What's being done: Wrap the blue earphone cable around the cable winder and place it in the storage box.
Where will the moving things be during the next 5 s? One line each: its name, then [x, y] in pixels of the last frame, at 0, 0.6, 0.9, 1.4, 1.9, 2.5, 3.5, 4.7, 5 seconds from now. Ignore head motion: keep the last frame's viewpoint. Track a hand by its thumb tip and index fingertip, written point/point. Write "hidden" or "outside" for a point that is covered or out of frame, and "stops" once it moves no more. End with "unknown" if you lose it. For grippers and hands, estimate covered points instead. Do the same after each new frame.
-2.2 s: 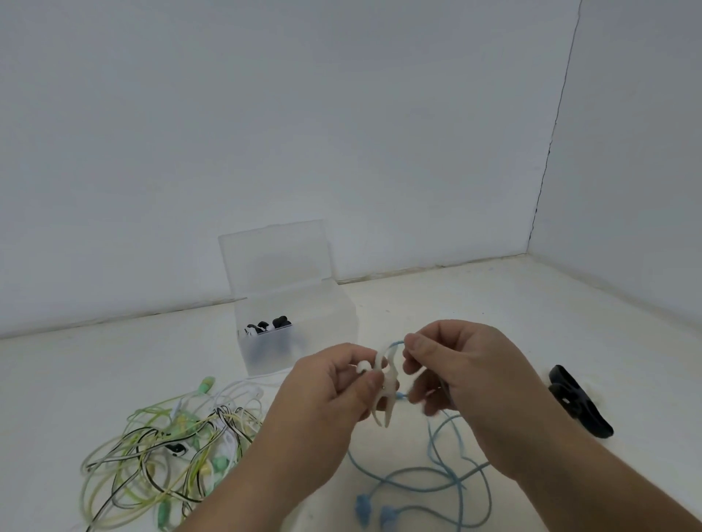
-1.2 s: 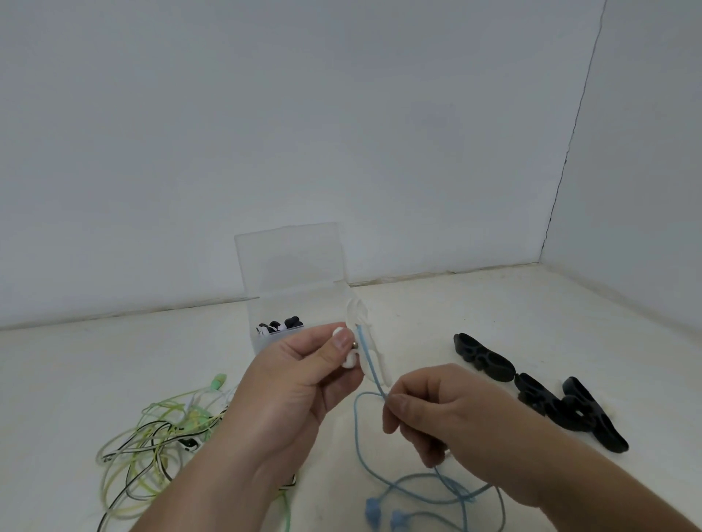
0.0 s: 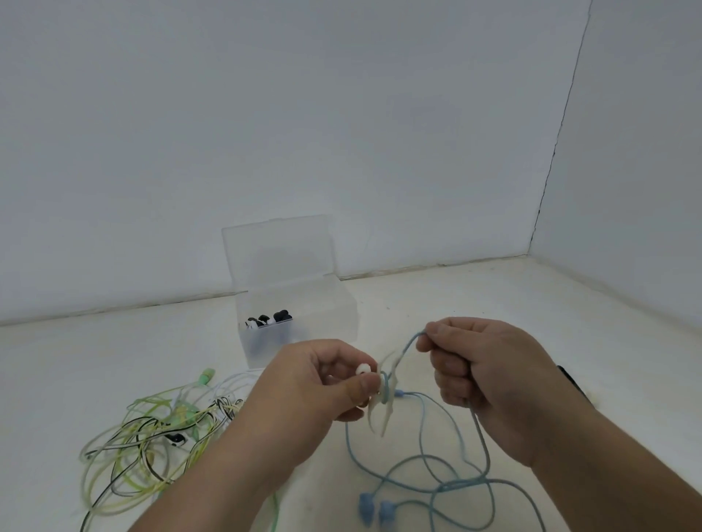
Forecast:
white cable winder: [383, 392] [381, 389] [373, 378] [383, 410] [353, 339] [347, 337] [389, 408] [377, 392] [384, 427]
blue earphones: [427, 456] [426, 458] [421, 456] [423, 470] [402, 460] [413, 458] [426, 463] [417, 461] [417, 457]
left hand: [382, 379]/[384, 378] [382, 378]/[385, 373] [369, 362]/[371, 365] [387, 382]/[379, 388] [339, 327]/[353, 331] [338, 327]/[357, 330] [383, 386]/[406, 367] [380, 372]/[375, 356] [384, 408]/[387, 388]
right hand: [426, 329]/[417, 354] [418, 325]/[403, 353] [409, 337]/[395, 365] [388, 360]/[383, 394] [371, 394]/[377, 439] [380, 402]/[409, 442] [419, 338]/[419, 372] [401, 366]/[408, 395] [399, 355]/[398, 390]

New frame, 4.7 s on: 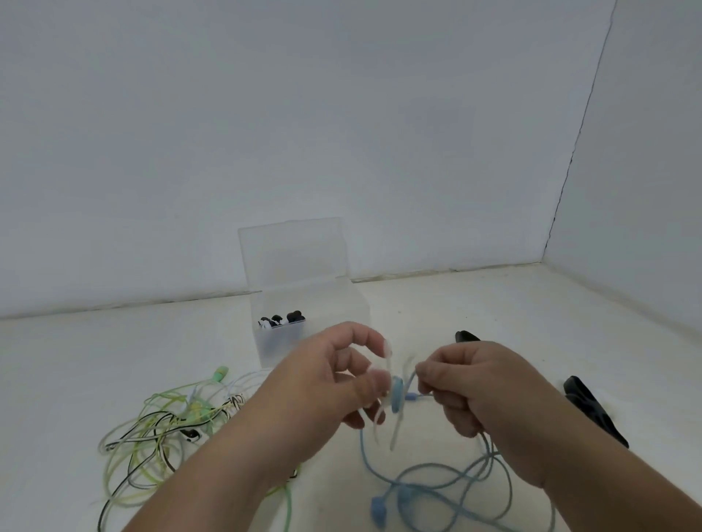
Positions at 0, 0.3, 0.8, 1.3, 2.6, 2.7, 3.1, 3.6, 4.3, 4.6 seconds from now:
white cable winder: [393, 396] [398, 431] [375, 366] [400, 398] [274, 307] [242, 303] [269, 306] [363, 341] [373, 349] [387, 365]
blue earphones: [432, 466] [431, 463] [404, 450] [426, 461] [365, 389] [384, 346] [361, 393] [384, 372] [381, 371] [390, 375]
left hand: [396, 376]/[391, 360] [398, 412]/[402, 392] [368, 350]/[359, 344] [397, 380]/[397, 358] [262, 295]/[254, 293] [228, 288]/[217, 289] [256, 289]/[248, 289] [361, 336]/[355, 323] [369, 339]/[368, 321] [384, 351]/[384, 331]
right hand: [415, 371]/[423, 400] [414, 360]/[414, 394] [378, 406]/[372, 432] [377, 394]/[400, 440] [387, 419]/[398, 434] [419, 368]/[423, 377] [452, 412]/[454, 387] [382, 368]/[378, 403] [376, 394]/[396, 449] [384, 412]/[381, 442]

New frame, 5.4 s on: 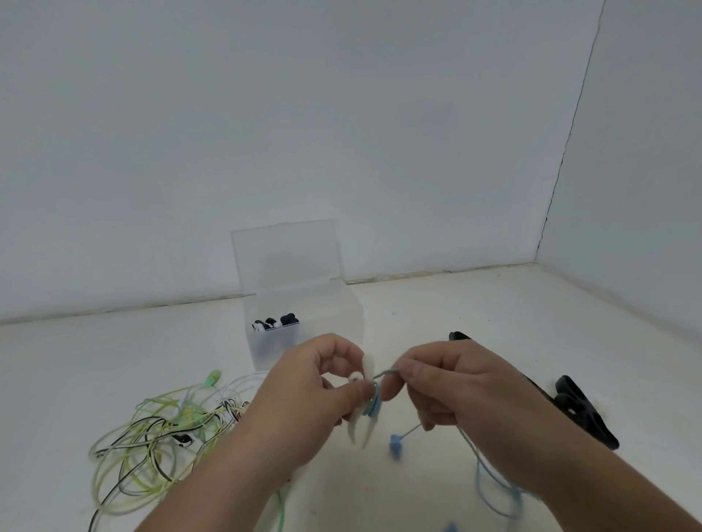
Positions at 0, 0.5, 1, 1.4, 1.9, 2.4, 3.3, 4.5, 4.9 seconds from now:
white cable winder: [365, 404] [364, 359] [383, 395] [369, 407] [358, 354] [370, 359] [357, 357] [387, 400] [386, 423]
blue earphones: [376, 404] [370, 372] [388, 394] [379, 403] [366, 364] [377, 368] [364, 370] [406, 413] [427, 436]
left hand: [370, 385]/[368, 372] [361, 346]/[354, 335] [387, 376]/[385, 361] [370, 388]/[375, 378] [348, 336]/[347, 332] [373, 342]/[359, 334] [345, 342]/[346, 336] [395, 381]/[401, 360] [395, 403]/[407, 383]
right hand: [395, 364]/[381, 402] [366, 423]/[368, 465] [390, 387]/[399, 417] [403, 364]/[402, 396] [370, 405]/[375, 461] [373, 407]/[389, 462] [370, 419]/[367, 454] [403, 398]/[414, 414] [405, 384]/[405, 401]

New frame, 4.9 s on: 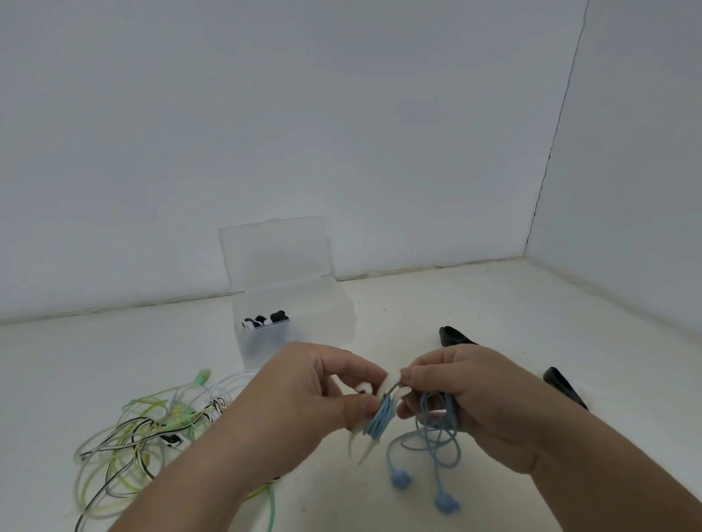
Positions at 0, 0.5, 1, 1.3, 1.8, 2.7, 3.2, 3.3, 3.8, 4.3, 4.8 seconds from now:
white cable winder: [375, 418] [356, 398] [340, 348] [344, 350] [362, 369] [358, 414] [306, 344] [296, 324] [313, 114] outside [313, 184]
blue earphones: [417, 430] [394, 405] [364, 397] [366, 396] [370, 411] [394, 403] [370, 337] [362, 350] [399, 222] [467, 233] [443, 142]
left hand: [385, 398]/[396, 377] [358, 375]/[364, 374] [341, 332]/[339, 336] [345, 339]/[338, 339] [357, 348]/[375, 350] [363, 392]/[370, 390] [304, 329]/[318, 325] [291, 309]/[305, 309] [298, 90]/[326, 87] outside [327, 121]/[357, 153]
right hand: [395, 379]/[395, 396] [382, 384]/[390, 402] [354, 406]/[356, 435] [348, 412]/[353, 430] [355, 408]/[373, 439] [412, 348]/[417, 358] [446, 336]/[447, 331] [452, 328]/[453, 328] [537, 315]/[531, 303] [444, 353]/[426, 351] [599, 205]/[556, 158]

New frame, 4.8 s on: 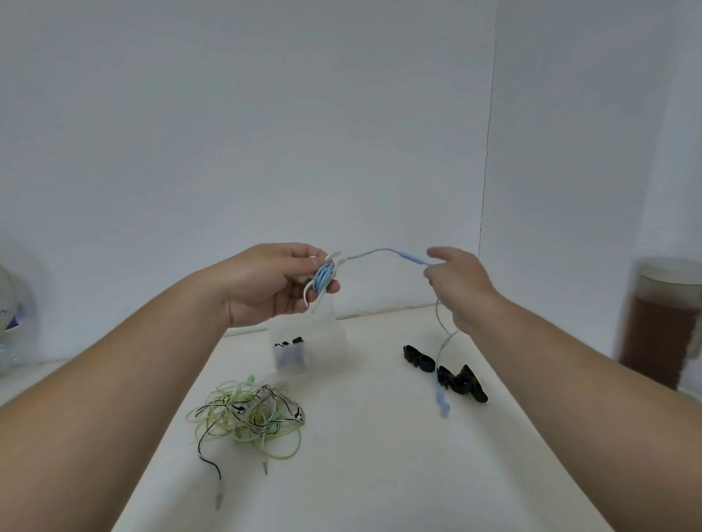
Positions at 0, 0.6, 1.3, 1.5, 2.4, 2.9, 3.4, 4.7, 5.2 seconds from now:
white cable winder: [321, 279] [345, 337] [353, 374] [353, 374] [335, 348] [353, 386] [348, 372] [348, 351] [347, 348]
blue earphones: [366, 258] [347, 351] [357, 375] [357, 374] [336, 351] [357, 386] [352, 368] [350, 347] [347, 346]
left hand: [325, 262]/[334, 269] [348, 322]/[357, 325] [353, 366]/[357, 362] [357, 366]/[357, 362] [331, 340]/[343, 342] [359, 374]/[362, 369] [348, 360]/[347, 360] [348, 361]/[344, 355] [355, 354]/[353, 351]
right hand: [434, 276]/[425, 254] [371, 341]/[345, 314] [376, 345]/[366, 358] [368, 346]/[357, 359] [347, 377]/[345, 398] [370, 368]/[364, 376] [364, 360]/[358, 340] [359, 359]/[362, 380] [361, 366]/[362, 385]

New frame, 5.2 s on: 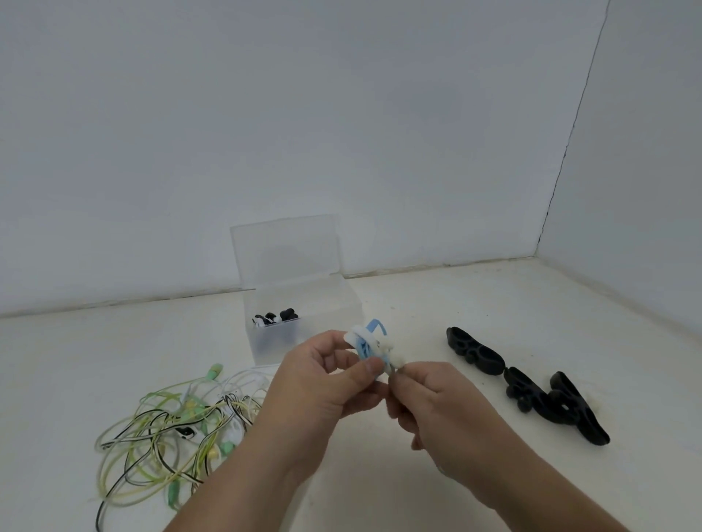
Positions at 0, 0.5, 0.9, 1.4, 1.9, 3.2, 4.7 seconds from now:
white cable winder: [371, 348] [370, 370] [401, 394] [360, 347] [395, 397] [396, 391] [375, 352]
blue earphones: [369, 343] [370, 366] [397, 392] [360, 344] [395, 395] [397, 389] [381, 350]
left hand: [387, 364]/[379, 351] [391, 396]/[369, 363] [409, 425]/[401, 388] [378, 360]/[356, 340] [399, 425]/[396, 389] [399, 414]/[395, 389] [377, 357]/[381, 334]
right hand: [393, 376]/[398, 422] [394, 384]/[395, 419] [408, 359]/[424, 388] [387, 380]/[388, 419] [408, 366]/[428, 401] [406, 365]/[418, 392] [407, 359]/[401, 358]

